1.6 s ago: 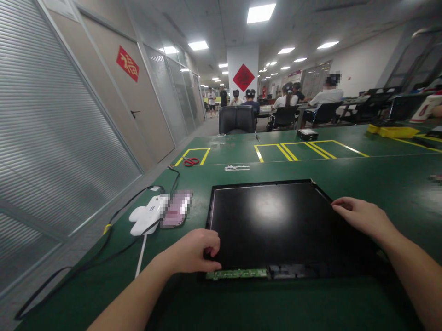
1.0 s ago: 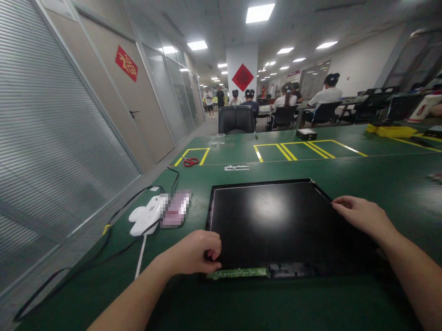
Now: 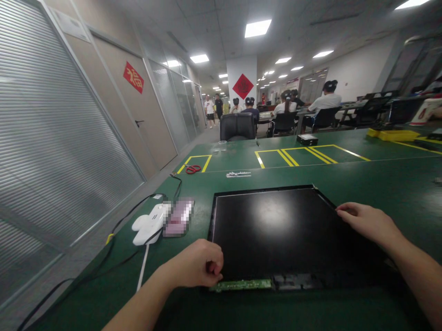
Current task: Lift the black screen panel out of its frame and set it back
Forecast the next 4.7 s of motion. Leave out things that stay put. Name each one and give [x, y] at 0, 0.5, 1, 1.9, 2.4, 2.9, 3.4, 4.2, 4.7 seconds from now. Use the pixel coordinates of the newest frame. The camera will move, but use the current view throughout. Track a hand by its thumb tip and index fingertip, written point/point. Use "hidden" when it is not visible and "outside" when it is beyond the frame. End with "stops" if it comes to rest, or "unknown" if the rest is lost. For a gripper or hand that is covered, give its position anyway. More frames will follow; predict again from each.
left hand: [215, 279]/[212, 278] [214, 280]/[212, 277] [214, 279]/[212, 278] [214, 278]/[213, 279] [222, 251]/[219, 250] [209, 235]/[210, 219] [208, 239]/[209, 219] [208, 238]/[216, 228] [217, 229]/[216, 215]

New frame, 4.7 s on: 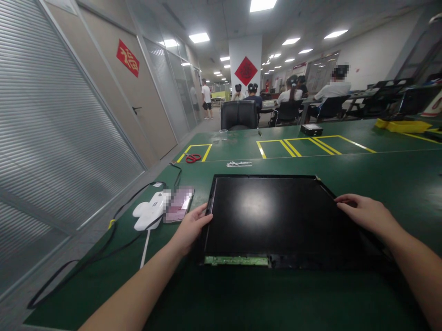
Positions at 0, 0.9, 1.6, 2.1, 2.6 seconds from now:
black screen panel: [282, 213] [280, 213] [278, 214] [277, 211] [280, 200]
left hand: [217, 216]/[216, 203] [215, 211]/[206, 198] [219, 219]/[216, 202] unknown
right hand: [337, 203]/[336, 204] [335, 203]/[334, 204] [334, 204]/[331, 204] [332, 201]/[332, 195] [352, 189]/[344, 189]

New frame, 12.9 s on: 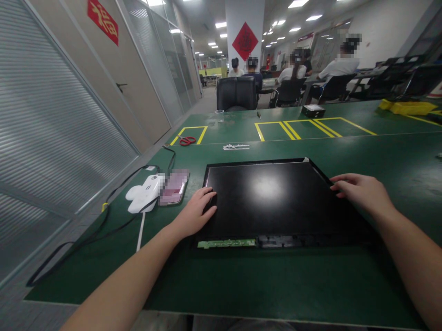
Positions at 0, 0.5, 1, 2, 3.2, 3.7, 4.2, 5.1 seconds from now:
left hand: [215, 207]/[218, 196] [215, 208]/[219, 197] [225, 223]/[233, 215] [227, 232]/[235, 215] [207, 199]/[207, 188] [203, 200]/[206, 196] [205, 193]/[210, 184] [209, 191]/[201, 182]
right hand: [337, 184]/[330, 183] [329, 187]/[325, 187] [326, 214]/[314, 192] [339, 229]/[315, 189] [332, 190]/[328, 185] stops

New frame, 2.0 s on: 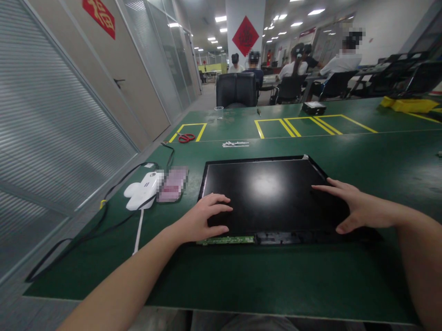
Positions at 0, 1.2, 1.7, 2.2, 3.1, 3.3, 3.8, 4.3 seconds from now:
left hand: [226, 229]/[233, 213] [206, 196]/[206, 186] [202, 197]/[205, 193] [204, 190]/[209, 181] [208, 188]/[200, 180] [212, 189]/[200, 179] [209, 187]/[213, 183] [215, 196]/[214, 182]
right hand: [338, 227]/[314, 187] [331, 188]/[327, 183] stops

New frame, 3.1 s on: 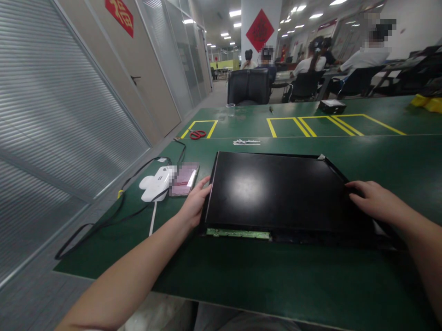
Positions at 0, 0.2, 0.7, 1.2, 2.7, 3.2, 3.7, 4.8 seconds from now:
black screen panel: [284, 189] [284, 189] [283, 190] [282, 190] [303, 174] [355, 166] [397, 159] [414, 166]
left hand: [218, 185]/[210, 176] [222, 186]/[210, 175] [221, 183]/[224, 180] [226, 193]/[225, 178] [216, 185]/[215, 168] [213, 181]/[218, 177] [229, 207]/[228, 185] [230, 212]/[231, 193]

